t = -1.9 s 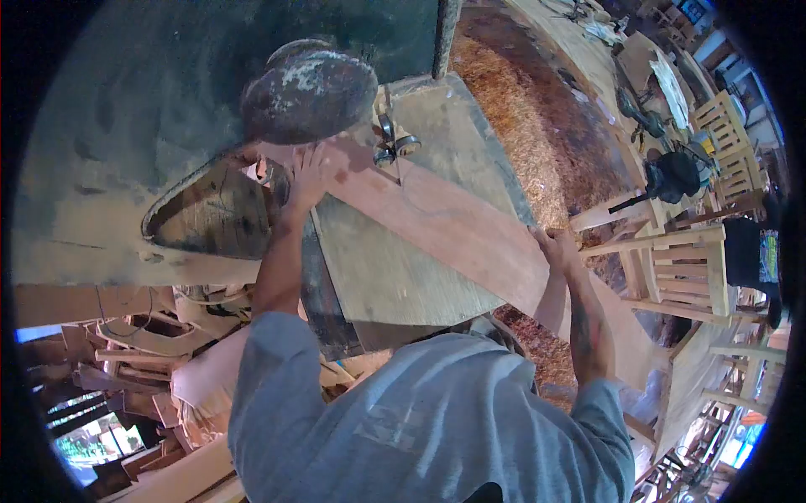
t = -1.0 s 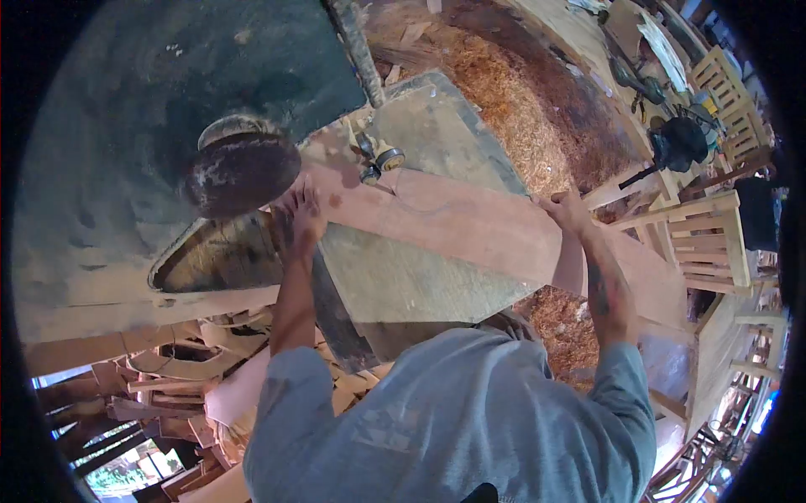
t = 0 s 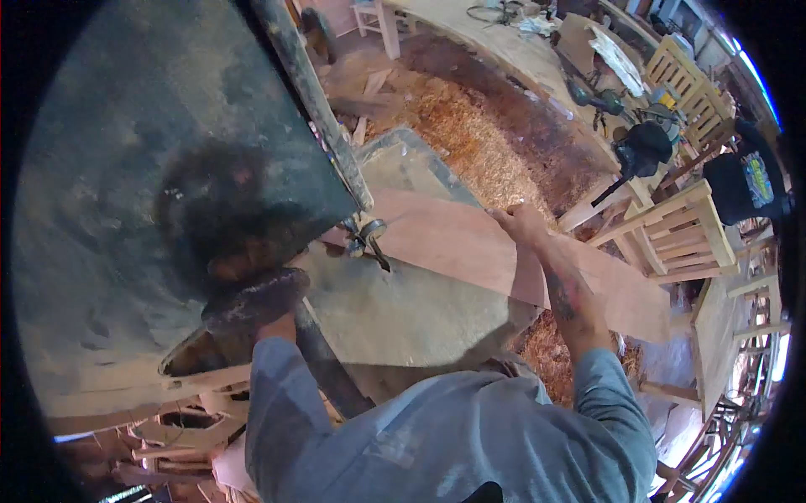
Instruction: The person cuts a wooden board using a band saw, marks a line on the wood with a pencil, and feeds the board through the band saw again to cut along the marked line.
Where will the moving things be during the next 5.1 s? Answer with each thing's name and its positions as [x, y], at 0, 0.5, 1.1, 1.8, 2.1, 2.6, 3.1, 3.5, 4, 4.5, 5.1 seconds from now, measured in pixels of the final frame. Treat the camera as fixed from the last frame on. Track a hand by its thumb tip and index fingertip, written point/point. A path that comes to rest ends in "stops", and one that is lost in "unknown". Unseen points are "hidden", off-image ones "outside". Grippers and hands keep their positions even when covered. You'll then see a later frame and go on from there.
long reddish wooden board: [504, 254] [565, 318] [572, 382] [522, 271] [513, 278] [505, 266] [520, 217] [512, 197] [503, 189] stops
large triangular wood offcut: [334, 236] [311, 213] [289, 224] [289, 224] [289, 224] hidden hidden hidden hidden hidden hidden
pencil: [494, 213] hidden hidden [471, 261] hidden hidden hidden hidden hidden hidden hidden
left hand: [298, 232]/[290, 221] [282, 262]/[270, 255] [392, 381]/[380, 359] [365, 398]/[356, 392] [362, 403]/[353, 399] [365, 400]/[352, 395] [389, 332]/[380, 325] [379, 300]/[373, 297] [371, 289]/[366, 286] stops
right hand: [492, 211]/[512, 226] [593, 293]/[597, 308] [569, 353]/[591, 343] [473, 291]/[481, 268] [529, 245]/[528, 228] [571, 190]/[561, 191] [599, 120]/[596, 117] [587, 126]/[586, 108] [579, 114]/[580, 101] [577, 120]/[577, 105] [575, 122]/[573, 106]

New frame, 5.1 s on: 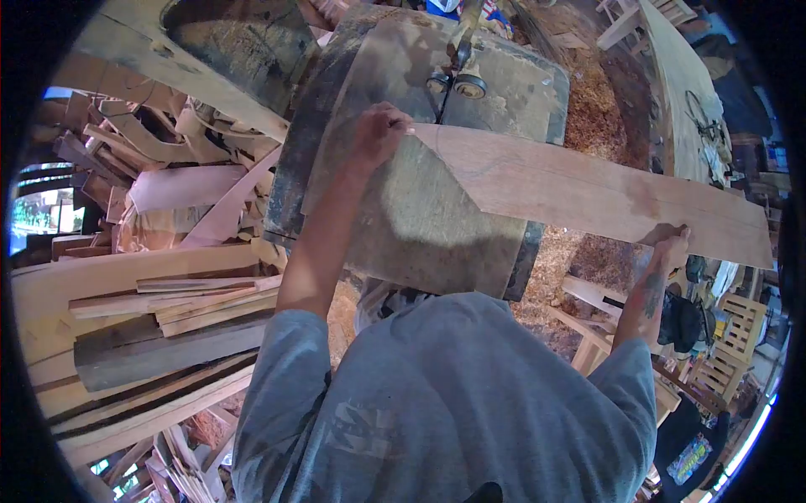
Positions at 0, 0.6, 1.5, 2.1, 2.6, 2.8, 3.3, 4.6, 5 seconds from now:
long reddish wooden board: [584, 194] [586, 196] [593, 197] [588, 202] [586, 205] [585, 209] [582, 211] [588, 245] [571, 275]
small triangular wood offcut: hidden hidden hidden hidden hidden hidden [421, 115] [432, 97] [381, 41]
left hand: [407, 127]/[408, 124] [407, 124]/[408, 119] [409, 120]/[410, 116] [409, 112]/[411, 110] [411, 108]/[413, 105] [411, 106]/[413, 103] [412, 105]/[413, 101] [420, 87]/[419, 81] [421, 182]/[424, 162]
right hand: [670, 238]/[682, 229] [667, 243]/[682, 235] [674, 238]/[671, 243] [674, 252]/[675, 252] [656, 260]/[668, 262] [667, 263]/[668, 263] [673, 269]/[655, 280] [658, 327]/[652, 328] [623, 371]/[618, 364]

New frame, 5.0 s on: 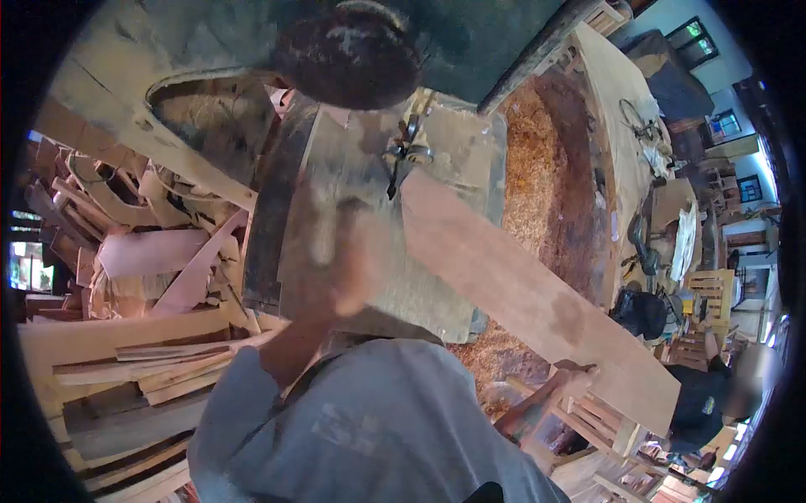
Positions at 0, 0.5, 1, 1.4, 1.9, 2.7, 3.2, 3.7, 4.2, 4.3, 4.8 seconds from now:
long reddish wooden board: [529, 299] [518, 303] [518, 296] [521, 293] [523, 290] [520, 294] [515, 304] [512, 304] [498, 318] [492, 323] [466, 337]
left hand: [383, 243]/[384, 225] [474, 293]/[481, 255] [475, 284]/[481, 248] unknown
right hand: [596, 370]/[589, 366] [584, 367]/[580, 363] [588, 365]/[582, 362] [590, 363]/[584, 360] [596, 358]/[591, 356] [586, 369]/[583, 361] [578, 378]/[578, 376] [578, 378]/[572, 377] [550, 410]/[554, 405] [544, 414]/[545, 414] [503, 441]/[505, 432]

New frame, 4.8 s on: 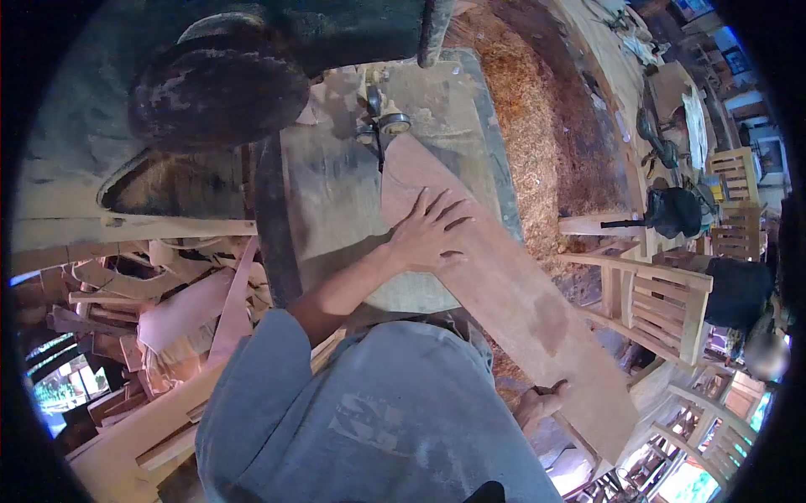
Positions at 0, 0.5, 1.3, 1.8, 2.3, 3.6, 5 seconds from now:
long reddish wooden board: [508, 289] [492, 300] [493, 304] [487, 303] [480, 309] [469, 301] [457, 305]
right hand: [572, 383]/[572, 372] [549, 402]/[550, 394] [545, 404]/[550, 395] [541, 405]/[544, 396] [521, 413]/[522, 402] [514, 458]/[521, 455] [507, 481]/[504, 478]

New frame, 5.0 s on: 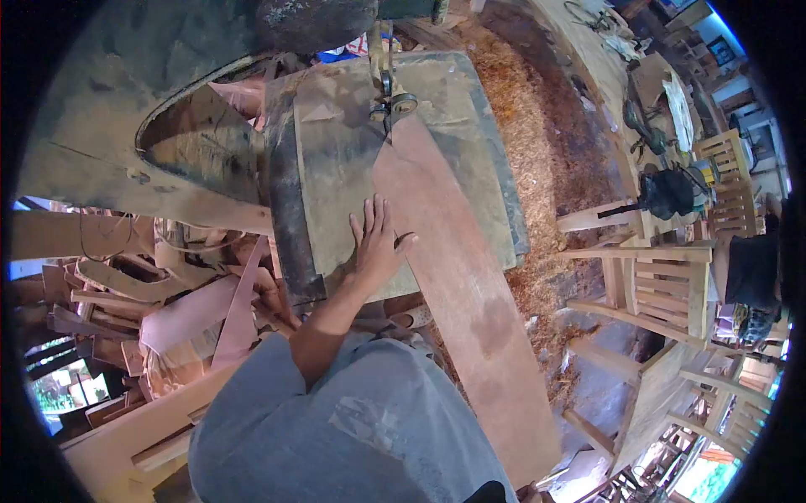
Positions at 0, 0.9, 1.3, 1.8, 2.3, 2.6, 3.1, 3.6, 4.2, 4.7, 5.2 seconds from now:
long reddish wooden board: [466, 283] [440, 288] [430, 288] [433, 303] [435, 323] [424, 317] [400, 296] [387, 296] [380, 296] stops
left hand: [414, 238]/[383, 202] [385, 231]/[372, 191] [376, 226]/[368, 185] [386, 269]/[373, 228] [393, 308]/[381, 268] [379, 300]/[371, 259] [354, 282]/[352, 238] [345, 266]/[345, 222] [341, 251]/[342, 210] stops
right hand: [527, 474]/[523, 472] [477, 485]/[476, 484] [449, 498]/[449, 496] outside/[462, 499] [474, 493]/[471, 482] [454, 494]/[444, 485] [413, 495]/[401, 488] [392, 497]/[386, 483] [383, 497]/[382, 483] [385, 497]/[387, 483] [387, 498]/[391, 487]

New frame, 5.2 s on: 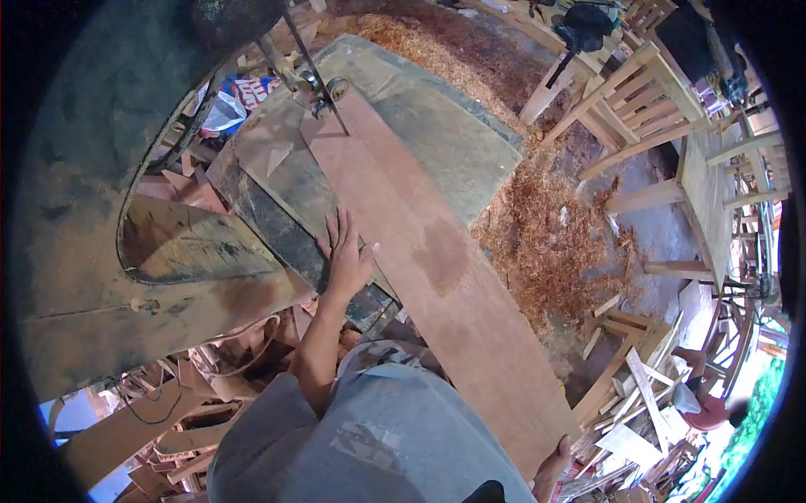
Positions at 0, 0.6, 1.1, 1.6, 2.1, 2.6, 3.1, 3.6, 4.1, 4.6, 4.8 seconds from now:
long reddish wooden board: [438, 268] [438, 255] [440, 250] [465, 264] [455, 257] [446, 250] [447, 242] [450, 233] [445, 226] [444, 218] [443, 212]
left hand: [374, 248]/[349, 211] [370, 236]/[344, 203] [364, 227]/[337, 196] [355, 214]/[329, 189] [392, 246]/[357, 216] [389, 243]/[356, 213] [382, 234]/[348, 206] [379, 227]/[344, 200] [376, 220]/[340, 194] [399, 240]/[362, 213] [398, 239]/[362, 213]
right hand: [569, 438]/[563, 427] [582, 419]/[577, 407] [583, 407]/[581, 397] [590, 386]/[585, 380] [588, 379]/[579, 370] [590, 373]/[582, 368] [593, 363]/[585, 356] [594, 351]/[585, 344] [596, 339]/[589, 330] [598, 323]/[593, 314] [596, 322]/[594, 311]

